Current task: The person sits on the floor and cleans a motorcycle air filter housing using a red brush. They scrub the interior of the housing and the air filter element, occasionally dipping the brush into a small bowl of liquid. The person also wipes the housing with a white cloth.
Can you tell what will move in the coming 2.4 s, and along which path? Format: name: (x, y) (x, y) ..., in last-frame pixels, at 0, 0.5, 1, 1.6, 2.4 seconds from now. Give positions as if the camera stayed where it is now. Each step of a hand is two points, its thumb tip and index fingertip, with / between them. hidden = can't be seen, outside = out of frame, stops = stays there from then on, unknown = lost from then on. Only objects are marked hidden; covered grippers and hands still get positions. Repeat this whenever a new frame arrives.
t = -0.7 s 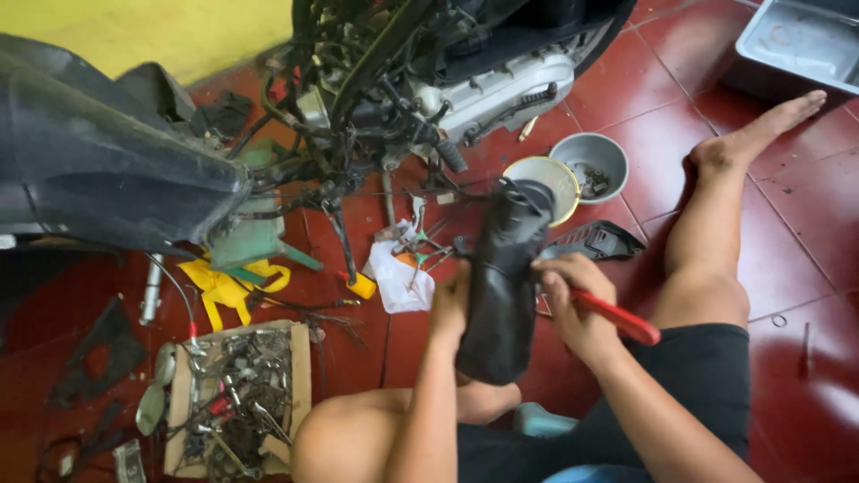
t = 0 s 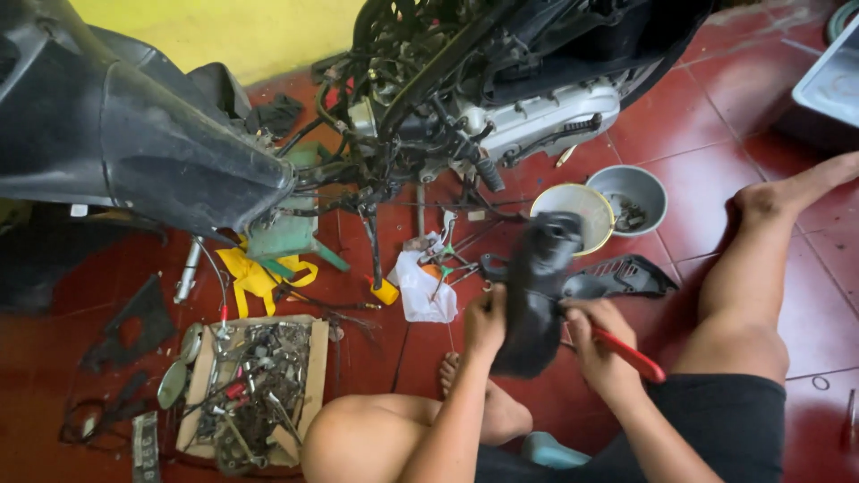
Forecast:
red brush: (621, 352) (629, 366) (616, 355) (642, 371) (614, 347)
left hand: (499, 290)/(504, 307) (505, 291)/(503, 303) (496, 284)/(497, 292) (507, 292)/(505, 313) (476, 275)/(508, 285)
right hand: (570, 317)/(566, 307) (583, 323)/(575, 308) (567, 324)/(563, 313) (594, 319)/(591, 304) (587, 311)/(597, 281)

